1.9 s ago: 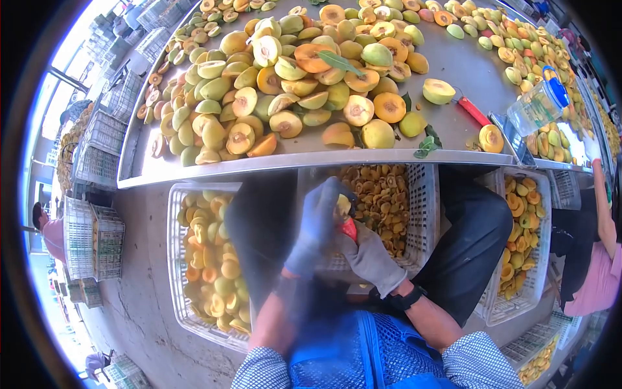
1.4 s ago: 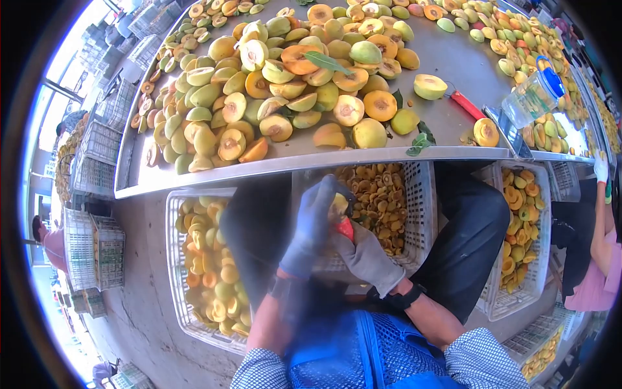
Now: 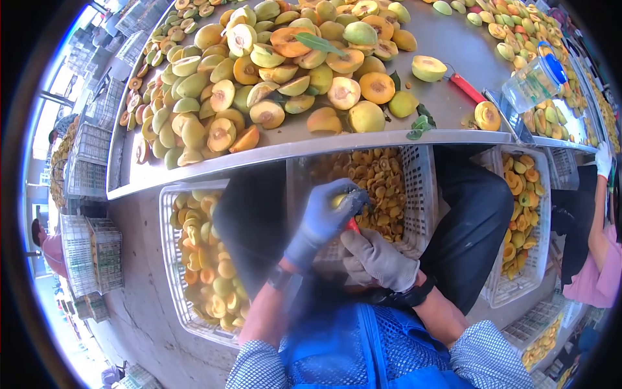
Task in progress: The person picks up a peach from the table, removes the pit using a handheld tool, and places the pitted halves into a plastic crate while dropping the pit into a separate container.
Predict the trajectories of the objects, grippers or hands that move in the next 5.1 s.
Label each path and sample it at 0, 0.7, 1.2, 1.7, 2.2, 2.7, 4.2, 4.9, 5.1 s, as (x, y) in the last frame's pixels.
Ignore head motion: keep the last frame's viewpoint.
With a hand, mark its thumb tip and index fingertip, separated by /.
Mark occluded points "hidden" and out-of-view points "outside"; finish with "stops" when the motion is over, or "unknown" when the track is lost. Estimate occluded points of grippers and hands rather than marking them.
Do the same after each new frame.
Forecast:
red-handled pitting tool: (352, 225) (351, 236) (359, 217) (373, 218) (379, 186) (347, 224) (345, 246) (335, 220) (377, 223)
yellow-green peach half: (342, 202) (359, 211) hidden hidden hidden hidden hidden hidden hidden
orange peach half: (246, 140) (246, 140) (246, 140) (289, 167) (353, 208) (324, 208) (340, 217) (309, 200) hidden
left hand: (363, 198)/(362, 202) (354, 191)/(372, 207) (203, 191)/(194, 185) (253, 137)/(236, 135) (346, 224)/(348, 186) (327, 199)/(324, 184) (328, 188)/(354, 202) (268, 177)/(311, 181) (219, 203)/(234, 196)
right hand: (345, 232)/(345, 255) (350, 245)/(348, 266) (356, 224)/(355, 243) (368, 225)/(367, 238) (376, 203)/(351, 202) (344, 237)/(349, 223) (356, 243)/(348, 272) (335, 237)/(351, 222) (374, 234)/(388, 224)

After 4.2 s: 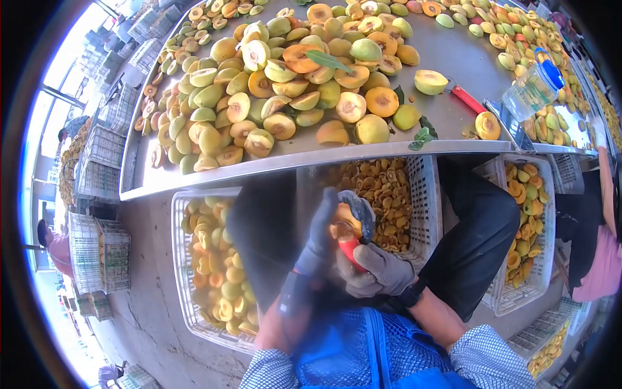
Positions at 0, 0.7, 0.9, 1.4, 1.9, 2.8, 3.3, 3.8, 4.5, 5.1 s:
red-handled pitting tool: (350, 248) (341, 225) (382, 230) (367, 231) (342, 207) (348, 217) (351, 219) (350, 223) (350, 220) (354, 226)
orange peach half: (346, 221) (318, 205) hidden hidden hidden hidden hidden hidden hidden hidden
yellow peach half: (259, 143) (259, 143) (259, 143) (281, 161) (311, 185) (334, 201) (321, 199) (330, 206) (340, 202) (346, 205)
left hand: (336, 194)/(359, 208) (281, 183)/(319, 188) (235, 205)/(248, 200) (266, 144)/(256, 125) (300, 176)/(304, 164) (317, 182)/(336, 185) (314, 188)/(325, 178) (320, 187)/(324, 181) (329, 185)/(342, 181) (343, 186)/(353, 186)
right hand: (360, 245)/(353, 272) (342, 241)/(357, 228) (379, 241)/(392, 231) (361, 242)/(369, 232) (331, 220)/(338, 206) (346, 228)/(349, 214) (340, 231)/(343, 215) (342, 233)/(348, 218) (346, 227)/(347, 220) (346, 233)/(341, 223)

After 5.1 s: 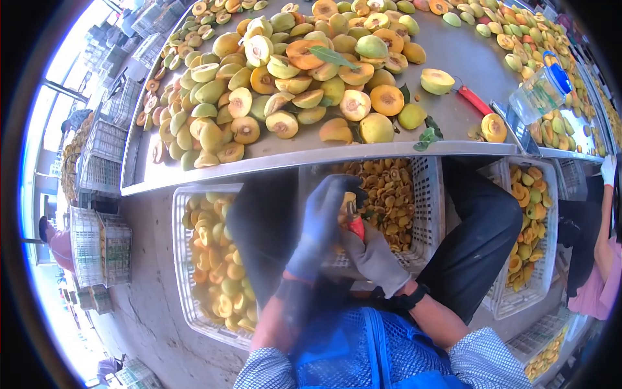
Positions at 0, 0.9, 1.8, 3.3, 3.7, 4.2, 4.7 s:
red-handled pitting tool: (356, 227) (351, 222) (346, 227) (330, 230) (334, 225) stops
yellow peach half: (348, 205) (346, 199) hidden (319, 209) (323, 205) (321, 208) (309, 205)
left hand: (345, 187)/(356, 186) (337, 182)/(349, 181) (333, 189)/(336, 190) (302, 184)/(329, 193) (306, 190)/(324, 194) (299, 185)/(321, 196) (323, 208)/(308, 183)
right hand: (347, 233)/(342, 223) (342, 230)/(337, 227) (331, 237)/(335, 239) (317, 238)/(322, 241) (322, 234)/(327, 223) (324, 240)/(329, 231) (331, 237)/(334, 231)

